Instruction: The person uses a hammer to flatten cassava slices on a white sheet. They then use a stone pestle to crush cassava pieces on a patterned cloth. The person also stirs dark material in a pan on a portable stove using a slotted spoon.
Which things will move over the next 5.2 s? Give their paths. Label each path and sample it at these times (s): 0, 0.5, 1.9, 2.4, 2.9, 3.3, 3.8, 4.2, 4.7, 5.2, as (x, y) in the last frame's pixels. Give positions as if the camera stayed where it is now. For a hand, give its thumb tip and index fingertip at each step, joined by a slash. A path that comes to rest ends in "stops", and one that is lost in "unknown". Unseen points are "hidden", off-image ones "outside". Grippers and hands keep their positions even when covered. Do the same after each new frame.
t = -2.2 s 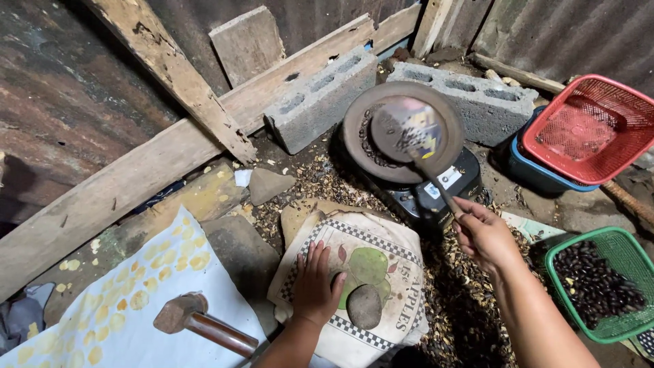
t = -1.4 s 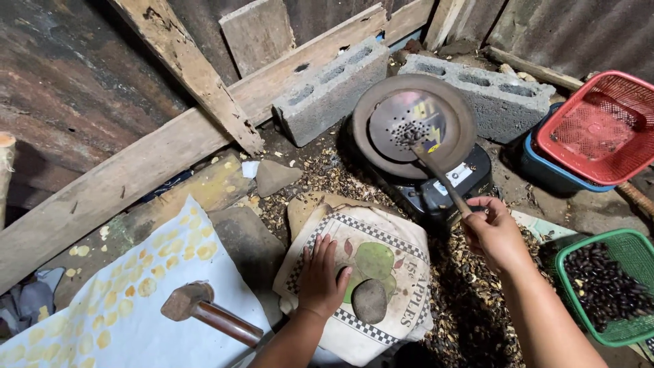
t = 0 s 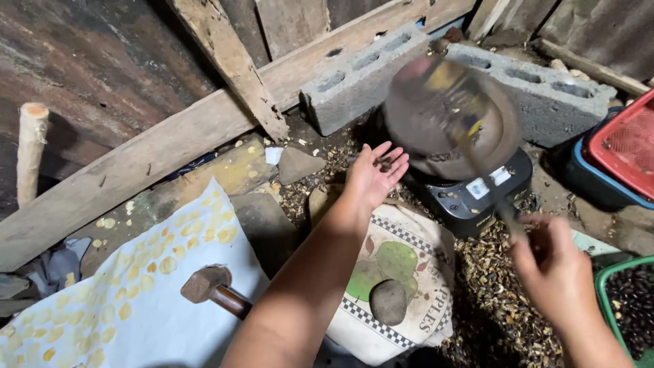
round grey stone pestle: (388, 302) (388, 302) (408, 252) (399, 250) (394, 242) (378, 252) (378, 239) (366, 247) (360, 240) (333, 247)
handful of dark roasted seeds: (383, 164) (349, 258) (356, 258) (375, 259) (355, 252) (364, 255) (353, 256) (345, 257) (342, 249) hidden
left hand: (364, 146)/(387, 144) (351, 254)/(357, 250) (365, 264)/(354, 246) (375, 260)/(374, 234) (360, 257)/(355, 248) (370, 261)/(365, 250) (349, 253)/(355, 244) (351, 268)/(341, 248) (344, 255)/(341, 247) (352, 271)/(321, 238)
right hand: (518, 241)/(526, 220) (470, 228)/(475, 211) (410, 269)/(416, 242) (403, 262)/(410, 239) (397, 255)/(404, 234) (386, 267)/(387, 241) (383, 251)/(390, 233) (373, 261)/(373, 235) (369, 255)/(371, 234) (344, 260)/(337, 236)

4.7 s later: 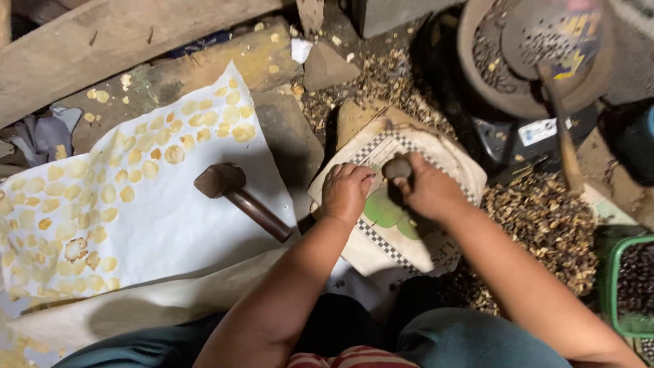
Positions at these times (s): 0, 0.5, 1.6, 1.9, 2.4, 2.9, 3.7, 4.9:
round grey stone pestle: (398, 170) (370, 170) (462, 192) stops
handful of dark roasted seeds: (371, 177) hidden (380, 178) (370, 189) (384, 223) (375, 207) (378, 185) (242, 108)
left hand: (372, 183)/(372, 174) (376, 202)/(351, 160) (365, 184)/(365, 176) (370, 173)/(376, 179) (385, 193)/(396, 209) (380, 190)/(385, 194) (390, 187)/(390, 179) (236, 88)/(251, 77)
right hand: (402, 188)/(409, 166) (377, 187)/(374, 160) (417, 204)/(416, 202) (408, 203)/(414, 199) (404, 229)/(399, 212) (415, 195)/(415, 190) (414, 224)/(410, 221) (337, 199)/(338, 187)

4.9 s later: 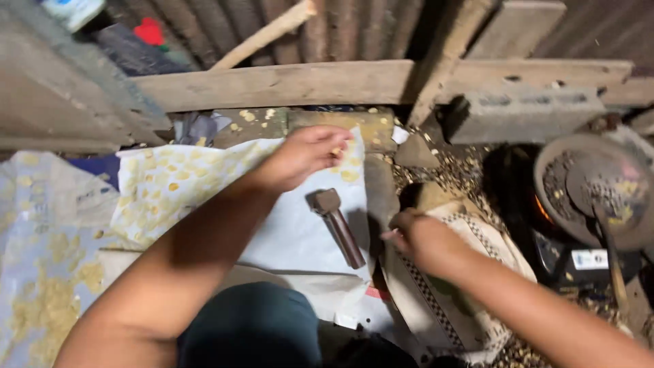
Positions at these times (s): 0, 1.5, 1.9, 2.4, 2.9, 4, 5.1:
hammer with brown handle: (335, 223) (314, 169) (306, 168) (295, 146) (294, 168) (280, 170) (281, 182)
left hand: (339, 138)/(348, 133) (293, 180)/(288, 177) (283, 179)/(277, 176) (277, 176)/(273, 156) (265, 185)/(263, 183) (249, 185)/(244, 170) (250, 186)/(248, 172)
right hand: (391, 239)/(391, 230) (316, 179)/(336, 178) (306, 180)/(323, 175) (303, 158)/(311, 162) (299, 180)/(317, 174) (284, 185)/(301, 174) (286, 195)/(301, 185)

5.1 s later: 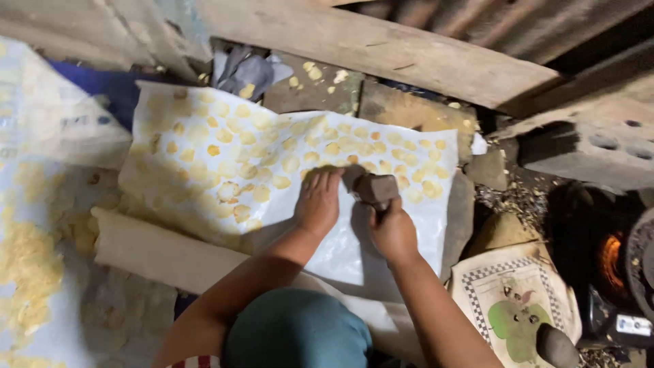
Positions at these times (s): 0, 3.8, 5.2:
round grey stone pestle: (556, 346) (556, 346) outside
hammer with brown handle: (379, 200) (292, 215) (292, 215)
apple-print cloth with checkered border: (514, 310) (514, 310) outside
left hand: (337, 186)/(342, 171) (308, 290)/(315, 250) (530, 339)/(536, 301)
right hand: (371, 212)/(388, 208) (628, 366)/(634, 354) outside

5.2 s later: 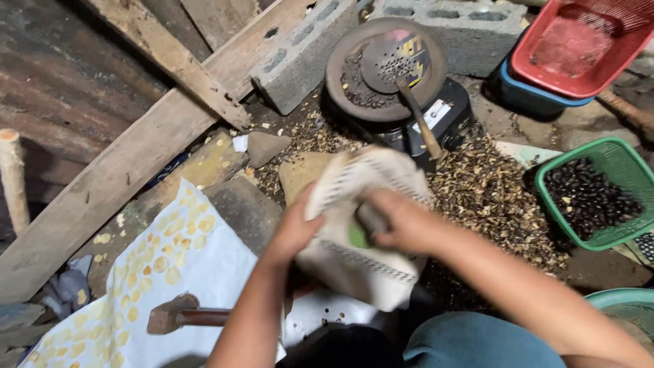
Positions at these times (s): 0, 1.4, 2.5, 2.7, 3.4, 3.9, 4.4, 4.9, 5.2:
slotted metal spoon with wooden handle: (398, 72) (376, 63) (379, 53) (380, 57) (380, 65) (387, 68) (366, 68) (358, 78) (365, 78)
round grey stone pestle: (372, 219) (346, 244) stops
apple-print cloth with checkered border: (366, 227) (335, 220) stops
left hand: (326, 220)/(314, 186) (316, 222)/(304, 205) stops
right hand: (375, 236)/(363, 202) (422, 143)/(428, 115) (417, 136)/(422, 108) (414, 129)/(413, 115) (425, 129)/(421, 119) (435, 129)/(434, 121) (421, 136)/(418, 127) stops

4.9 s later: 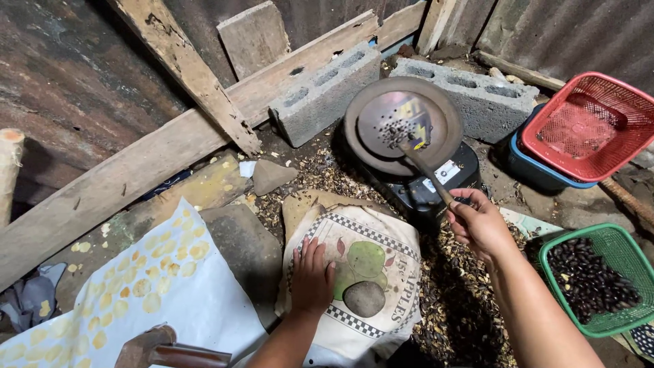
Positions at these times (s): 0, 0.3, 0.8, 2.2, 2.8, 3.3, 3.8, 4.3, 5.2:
round grey stone pestle: (364, 298) (364, 298) (364, 298) (353, 284) (356, 257) (358, 248) (359, 243) (347, 243) (346, 240)
left hand: (333, 266)/(323, 246) (333, 266)/(323, 245) (338, 267)/(324, 244) (337, 262)/(332, 256) (337, 262)/(335, 253) (343, 263)/(335, 249) (330, 262)/(327, 255) (336, 258)/(330, 247) (329, 263)/(322, 252)
right hand: (455, 204)/(452, 194) (454, 205)/(452, 196) (457, 206)/(454, 197) (358, 302)/(346, 278) (357, 267)/(358, 244) (359, 262)/(359, 239) (362, 256)/(363, 235) (351, 257)/(351, 234) (350, 252)/(352, 233)

